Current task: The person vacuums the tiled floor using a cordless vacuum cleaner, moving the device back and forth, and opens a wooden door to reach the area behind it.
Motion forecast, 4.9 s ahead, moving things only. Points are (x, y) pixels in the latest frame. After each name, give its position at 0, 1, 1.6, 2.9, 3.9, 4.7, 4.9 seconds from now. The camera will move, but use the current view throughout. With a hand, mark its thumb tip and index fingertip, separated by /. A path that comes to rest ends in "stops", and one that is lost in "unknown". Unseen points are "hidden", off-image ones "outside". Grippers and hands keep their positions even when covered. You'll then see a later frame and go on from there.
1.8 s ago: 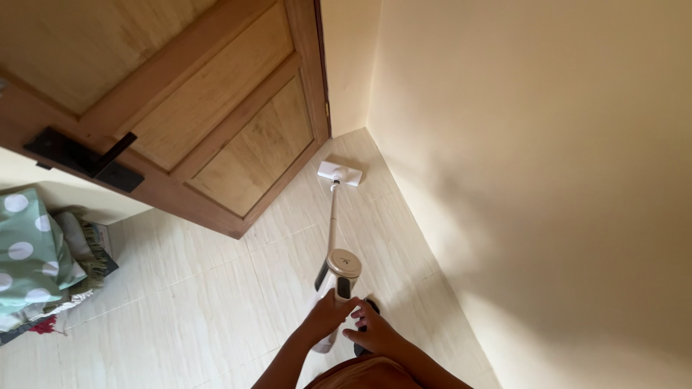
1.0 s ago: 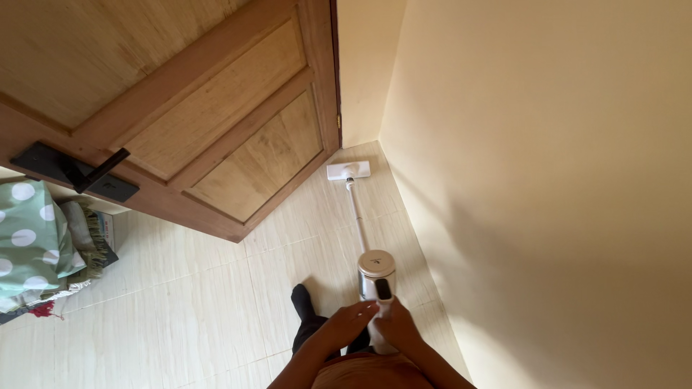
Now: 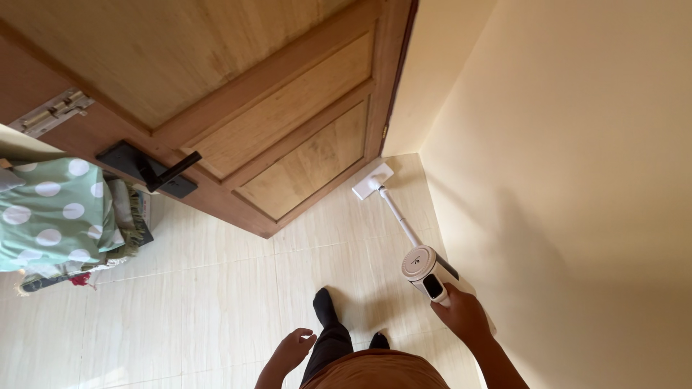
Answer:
white cordless stick vacuum: (421, 265) (433, 270) (448, 301) (442, 191) (421, 247) (421, 230) (423, 218)
left hand: (315, 336)/(309, 335) (338, 320)/(331, 318) (327, 313)/(322, 312) (317, 297)/(313, 301) stops
right hand: (434, 302)/(438, 291) (448, 307)/(454, 300) (457, 331)/(464, 331) (442, 213)/(448, 216) (429, 274)/(435, 275) (424, 255)/(430, 257) (426, 242)/(432, 241)

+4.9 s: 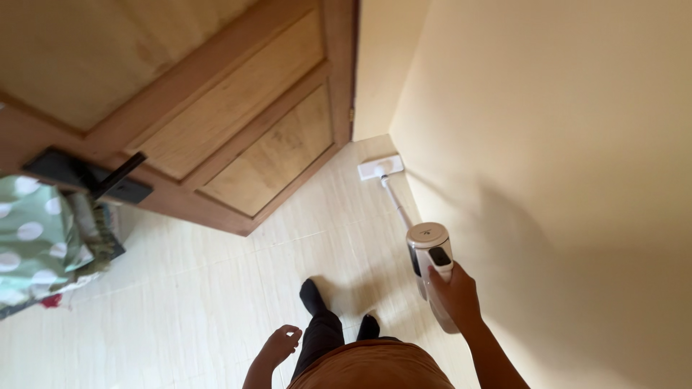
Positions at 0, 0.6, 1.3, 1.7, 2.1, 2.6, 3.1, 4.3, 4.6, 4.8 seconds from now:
white cordless stick vacuum: (427, 237) (433, 211) (427, 238) (419, 263) (418, 292) (408, 239) (372, 202) (328, 284) (326, 272) (318, 252)
left hand: (303, 328)/(300, 330) (297, 327)/(294, 330) (296, 317)/(294, 320) (292, 322)/(289, 323) (295, 323)/(292, 322) (285, 326)/(282, 327) (252, 316)/(250, 316) (242, 256)/(244, 252) (271, 285)/(278, 283) (288, 288)/(295, 289)
right hand: (430, 269)/(437, 264) (433, 238)/(440, 240) (430, 270)/(438, 265) (428, 295)/(436, 295) (433, 325)/(439, 328) (412, 271)/(417, 270) (370, 231)/(379, 233) (313, 323)/(329, 322) (306, 307)/(322, 306) (297, 288)/(309, 280)

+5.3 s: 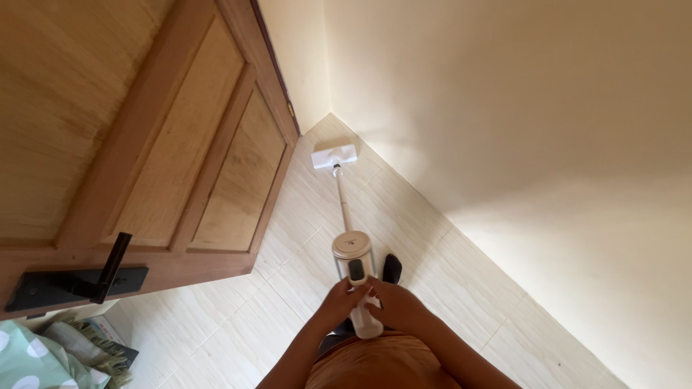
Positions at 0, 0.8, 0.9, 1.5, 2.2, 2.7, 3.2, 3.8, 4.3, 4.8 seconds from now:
white cordless stick vacuum: (351, 246) (291, 278) (290, 282) (319, 221) (358, 171) (342, 197) (302, 242) (285, 281) (314, 283) (353, 260)
left hand: (366, 284)/(368, 285) (299, 317)/(297, 322) (300, 321)/(297, 327) (330, 251)/(326, 255) (362, 200)/(354, 203) (340, 228)/(333, 223) (299, 278)/(292, 268) (281, 314)/(275, 307) (309, 322)/(303, 314) (346, 295)/(340, 290)
right hand: (365, 307)/(361, 282) (388, 312)/(390, 295) (381, 309)/(382, 291) (401, 300)/(402, 286) (458, 267)/(459, 260) (442, 287)/(444, 279) (412, 326)/(415, 313) (409, 329)/(412, 317) (419, 343)/(423, 331) (435, 352)/(438, 340)

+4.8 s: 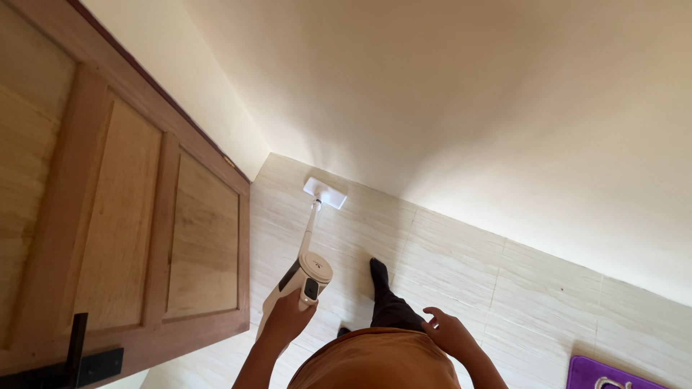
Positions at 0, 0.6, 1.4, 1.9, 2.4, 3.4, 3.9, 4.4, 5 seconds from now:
white cordless stick vacuum: (314, 269) (307, 287) (259, 365) (280, 333) (307, 306) (310, 383) outside (304, 368) (319, 318)
left hand: (316, 303)/(311, 301) (308, 323)/(303, 317) outside (282, 377)/(274, 377) (310, 346)/(303, 350) outside outside outside (320, 358)/(315, 360)
right hand: (423, 323)/(425, 312) (412, 331)/(414, 320) (387, 329)/(386, 317) (396, 339)/(395, 326) (429, 347)/(430, 336) outside outside outside outside

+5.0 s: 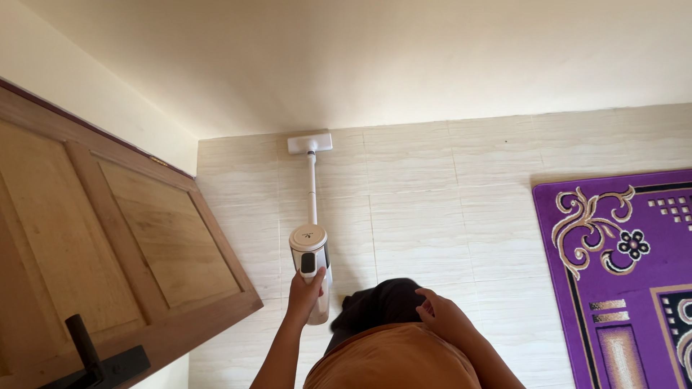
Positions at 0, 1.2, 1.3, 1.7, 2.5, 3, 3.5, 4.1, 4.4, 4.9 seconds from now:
white cordless stick vacuum: (308, 240) (307, 279) (317, 270) (346, 230) (365, 207) (397, 223) (415, 233) (396, 189) (383, 200) (377, 250)
left hand: (324, 269)/(322, 274) (320, 319)/(311, 319) (328, 307)/(320, 307) (362, 264)/(357, 261) (383, 233)/(381, 237) (351, 266)/(356, 271) (329, 279)/(331, 281) (320, 283)/(325, 284) (298, 295)/(302, 293) (187, 363)/(158, 388)
right hand: (417, 310)/(418, 293) (404, 294)/(402, 279) (404, 292)/(401, 277) (408, 273)/(405, 259) (371, 261)/(381, 237) (408, 264)/(417, 249) (424, 258)/(432, 258) (399, 214)/(410, 209) (393, 236)/(404, 219) (408, 284)/(406, 270)

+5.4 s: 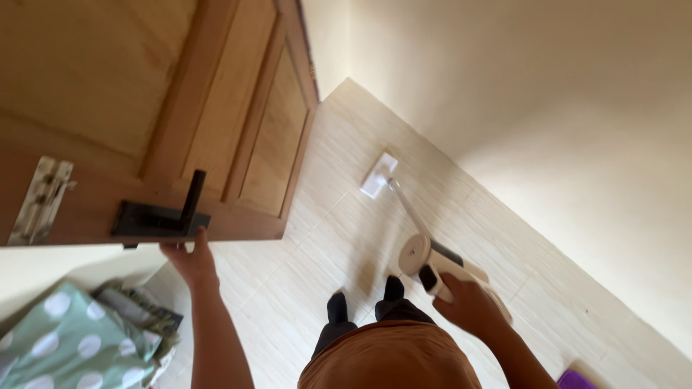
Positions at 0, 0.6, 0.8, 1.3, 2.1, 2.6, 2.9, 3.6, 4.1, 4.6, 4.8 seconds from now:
white cordless stick vacuum: (417, 256) (371, 208) (380, 216) (395, 229) (463, 299) (471, 254) (472, 210) (540, 230) (569, 239) (541, 203) (548, 208)
wooden panel door: (184, 113) (142, 91) (131, 87) (130, 62) (311, 50) (421, 13) outside outside outside outside outside
left hand: (202, 230)/(165, 229) (200, 213)/(156, 216) (202, 212)/(160, 216) (233, 218)/(208, 216) (306, 187)/(310, 174) (377, 160)/(375, 149) (399, 148)/(396, 137) (419, 134)/(423, 125) (441, 105)/(442, 99) (491, 48)/(490, 43) (502, 31)/(498, 26)
right hand: (437, 299)/(439, 285) (391, 244)/(395, 228) (400, 251)/(404, 236) (408, 268)/(416, 258) (466, 340)/(473, 344) (470, 290)/(484, 286) (476, 245)/(488, 233) (556, 269)/(558, 259) (584, 279)/(588, 273) (550, 241)/(555, 234) (559, 245)/(564, 239)

